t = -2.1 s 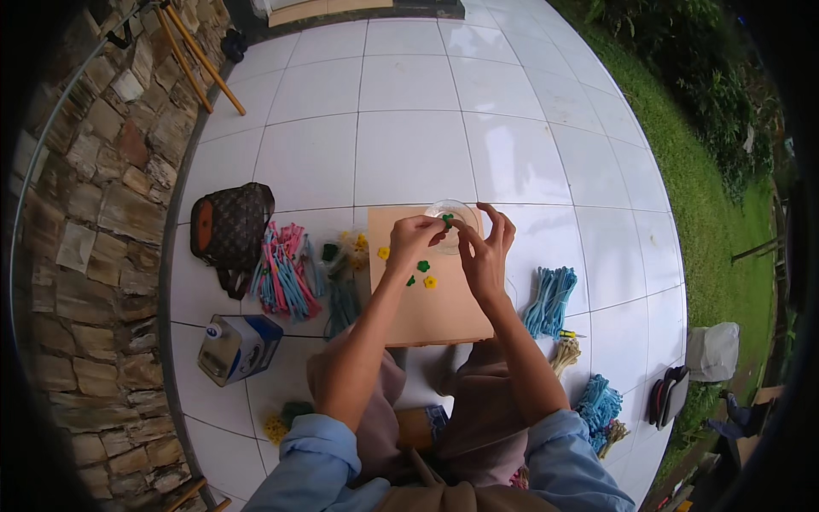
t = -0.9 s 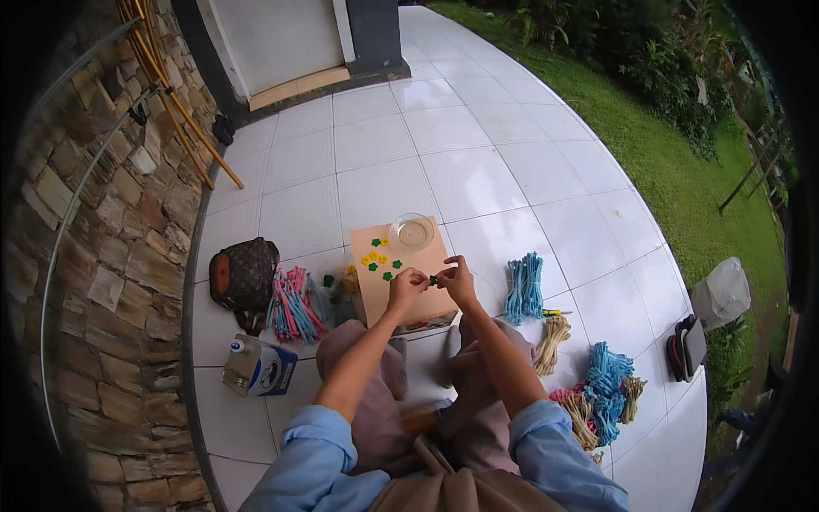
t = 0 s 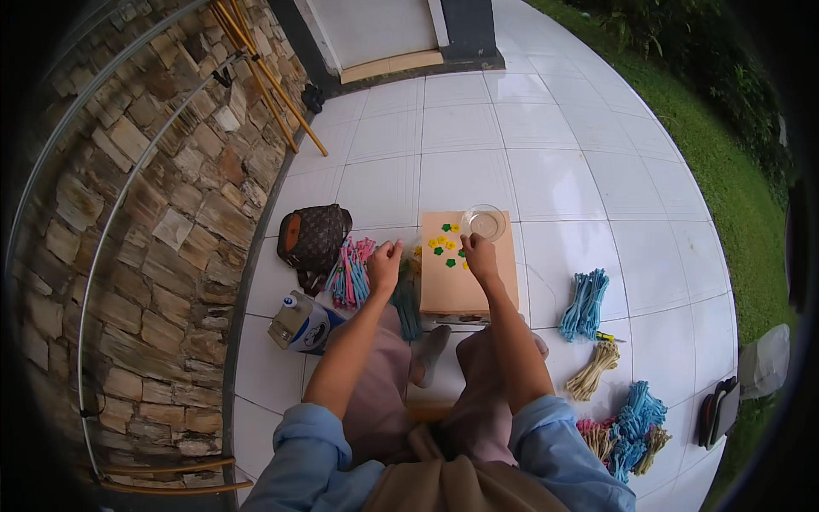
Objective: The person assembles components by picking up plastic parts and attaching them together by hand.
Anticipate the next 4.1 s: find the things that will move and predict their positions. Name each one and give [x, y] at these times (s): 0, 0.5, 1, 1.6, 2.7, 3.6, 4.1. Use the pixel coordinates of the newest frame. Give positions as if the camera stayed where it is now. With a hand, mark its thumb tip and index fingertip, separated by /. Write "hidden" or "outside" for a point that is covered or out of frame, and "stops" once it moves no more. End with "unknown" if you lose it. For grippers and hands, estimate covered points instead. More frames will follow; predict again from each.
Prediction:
light blue sandal strap: hidden hidden hidden [404, 302] [431, 226] [402, 245] [393, 248]
left hand: [400, 241]/[391, 256] [382, 294]/[381, 299] [403, 315]/[396, 307] [394, 311]/[393, 307] [412, 244]/[412, 235] [397, 232]/[405, 248] [412, 251]/[395, 246]
right hand: [461, 236]/[466, 248] [396, 277]/[398, 272] [425, 319]/[433, 317] [408, 301]/[429, 287] [434, 214]/[457, 203] [459, 201]/[451, 181] [472, 199]/[464, 177]

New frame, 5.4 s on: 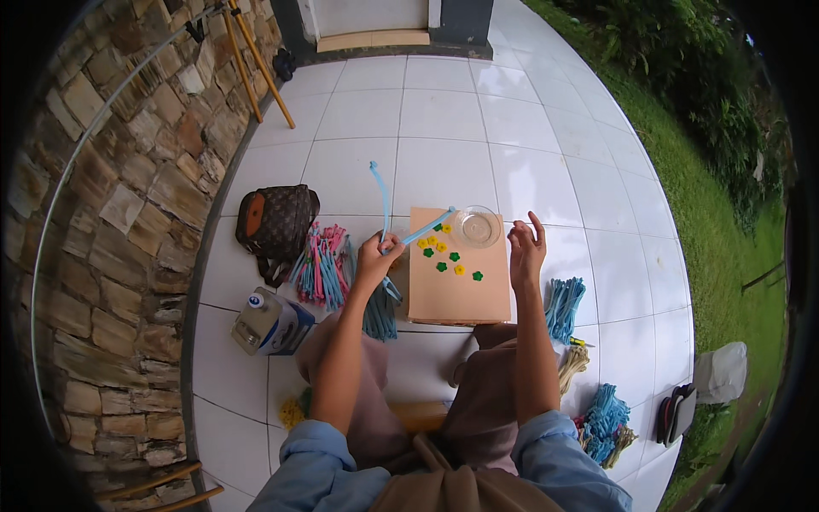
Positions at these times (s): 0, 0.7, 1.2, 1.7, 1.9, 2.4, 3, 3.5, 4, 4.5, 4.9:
light blue sandal strap: [385, 250] [405, 232] [403, 237] [411, 244] [408, 243] [390, 242] [383, 238] [392, 231] stops
yellow plastic flower: [458, 270] [458, 270] [458, 275] [445, 246] [434, 241] [415, 238] [424, 209] [409, 212] stops
left hand: [403, 245]/[385, 251] [421, 220]/[404, 233] [422, 229]/[413, 238] [431, 244]/[410, 248] [432, 245]/[412, 247] [416, 241]/[389, 244] [397, 227]/[386, 234] [403, 228]/[391, 235] [404, 231]/[390, 237] stops
right hand: [519, 227]/[531, 214] [468, 283]/[467, 256] [465, 284]/[465, 257] [450, 262]/[462, 235] [440, 258]/[449, 232] [430, 256]/[430, 241] [439, 223]/[465, 210] [426, 220]/[448, 215] [422, 219]/[447, 215] stops

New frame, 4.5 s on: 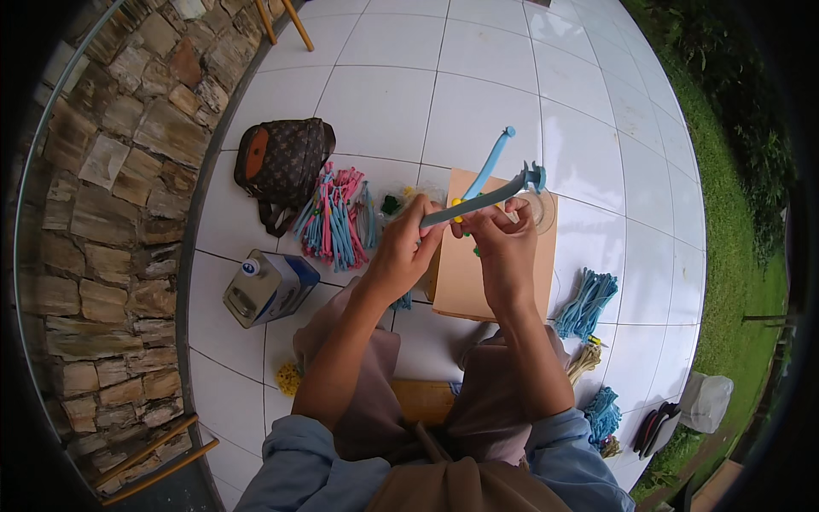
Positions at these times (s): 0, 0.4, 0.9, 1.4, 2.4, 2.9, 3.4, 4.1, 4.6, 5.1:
light blue sandal strap: [429, 220] [427, 215] [435, 218] [390, 226] [384, 231] [383, 227] [382, 227] [382, 250] [388, 243] [388, 251]
yellow plastic flower: [457, 210] [453, 210] [417, 190] [385, 172] hidden hidden hidden [401, 285] hidden hidden
left hand: [444, 220]/[428, 225] [443, 219]/[425, 225] [447, 222]/[432, 219] [383, 183]/[386, 183] [397, 247]/[390, 235] [387, 231]/[373, 222] [380, 206]/[392, 232] [372, 193]/[395, 202] [396, 200]/[406, 211] [409, 216]/[398, 232]
right hand: [471, 210]/[506, 207] [465, 209]/[499, 203] [460, 205]/[504, 185] [421, 249]/[429, 199] [414, 256]/[419, 202] [468, 204]/[462, 165] [454, 226]/[495, 161] [443, 253]/[458, 199] [507, 235]/[513, 211] [483, 254]/[484, 223]

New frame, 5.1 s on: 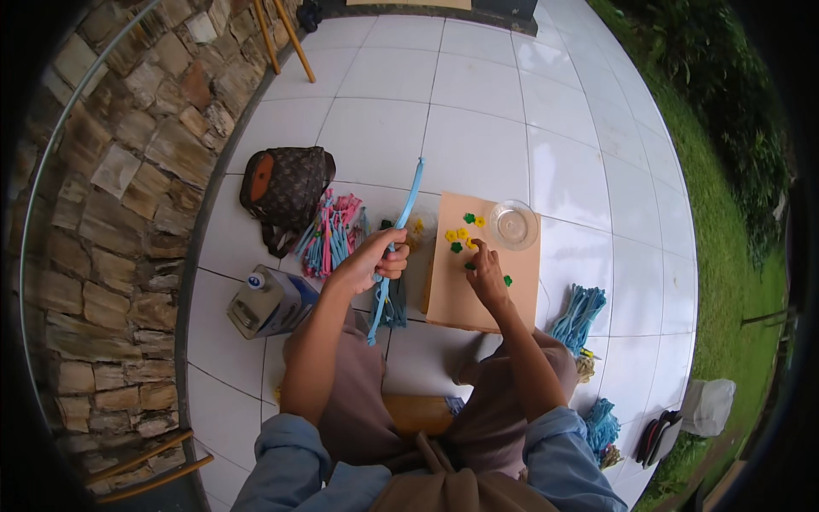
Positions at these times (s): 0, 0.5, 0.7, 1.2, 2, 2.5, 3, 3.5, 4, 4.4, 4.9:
light blue sandal strap: [386, 262] [405, 250] [404, 250] [411, 253] [444, 216] [443, 216] [448, 218] [419, 217] [320, 226] [299, 233] hidden
green plastic flower: [470, 266] [443, 258] [438, 262] [447, 251] [437, 228] [439, 231] [434, 230] [410, 233] [299, 233] hidden hidden
left hand: [406, 231]/[396, 245] [437, 249]/[412, 247] [436, 251]/[411, 246] [427, 240]/[415, 249] [427, 235]/[433, 250] [430, 238]/[443, 243] [433, 239]/[431, 254] [406, 244]/[410, 260] [327, 227]/[307, 208] [324, 219]/[318, 211] [382, 283]/[383, 273]
right hand: [474, 271]/[474, 242] [447, 267]/[455, 229] [444, 272]/[450, 235] [449, 255]/[468, 233] [442, 230]/[471, 210] [444, 231]/[470, 215] [439, 229]/[471, 212] [420, 220]/[445, 199] [375, 231]/[388, 228] [372, 251]/[378, 248] [396, 284]/[400, 280]

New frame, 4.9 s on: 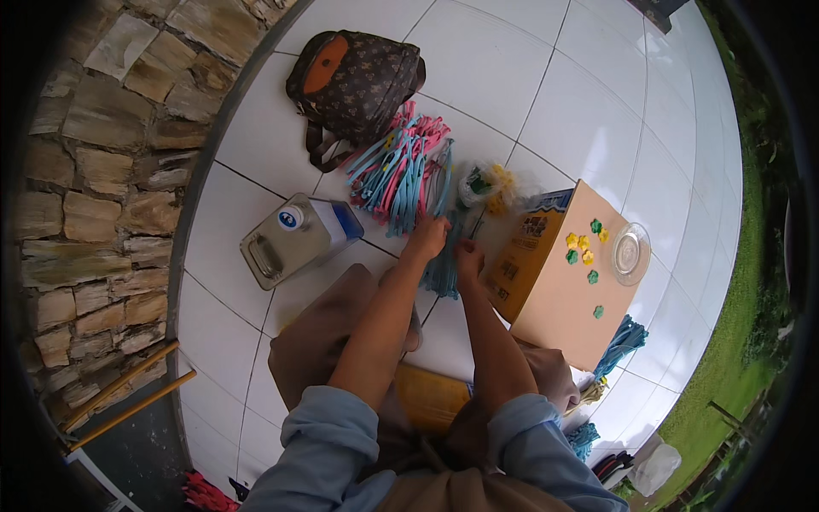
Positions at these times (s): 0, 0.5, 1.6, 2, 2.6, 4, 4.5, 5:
light blue sandal strap: hidden hidden [469, 219] [573, 245] [632, 277] [549, 209] [552, 201] [567, 217]
left hand: [444, 238]/[448, 226] [456, 243]/[450, 236] [471, 232]/[464, 232] [562, 237]/[604, 234] [613, 261]/[625, 251] [580, 210]/[553, 212] [571, 196]/[553, 201] [584, 217]/[562, 220]
right hand: [458, 243]/[463, 238] [459, 250]/[474, 241] [469, 221]/[488, 205] [589, 256]/[598, 218] [672, 335]/[698, 272] [667, 261]/[675, 243] [575, 256]/[587, 240] [593, 258]/[617, 234]

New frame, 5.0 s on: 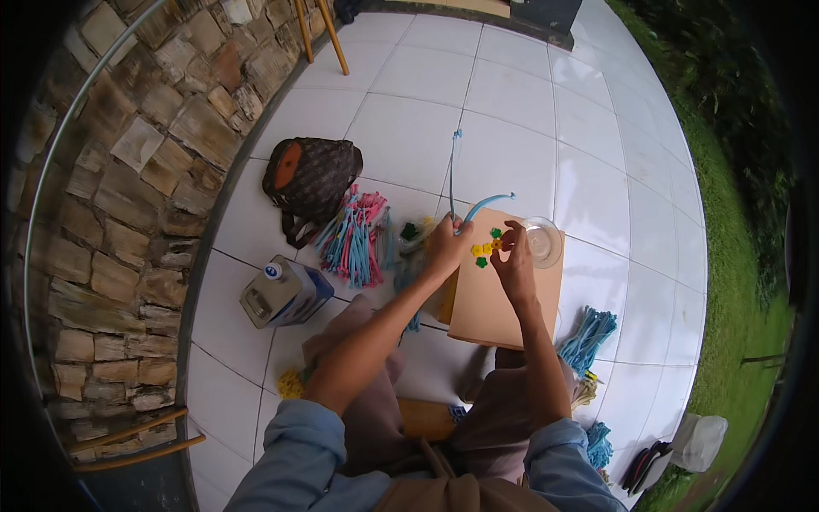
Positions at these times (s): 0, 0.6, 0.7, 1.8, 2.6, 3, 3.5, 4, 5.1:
light blue sandal strap: [457, 228] [443, 227] [441, 227] [446, 231] [453, 234] [445, 234] [443, 240] [466, 237] [409, 268]
yellow plastic flower: [495, 243] [479, 233] [476, 232] [473, 213] [471, 217] [454, 225] [449, 234] hidden [411, 249]
left hand: [471, 223]/[454, 231] [470, 227]/[441, 229] [470, 226]/[439, 229] [466, 222]/[447, 233] [467, 231]/[455, 226] [452, 237]/[443, 236] [452, 250]/[442, 237] [467, 253]/[453, 231] [395, 236]/[416, 251]
right hand: [496, 253]/[505, 227] [483, 248]/[491, 224] [482, 247]/[489, 227] [483, 217]/[509, 213] [477, 218]/[509, 204] [457, 221]/[486, 205] [448, 234]/[481, 198] [471, 234]/[504, 201] [414, 249]/[431, 209]

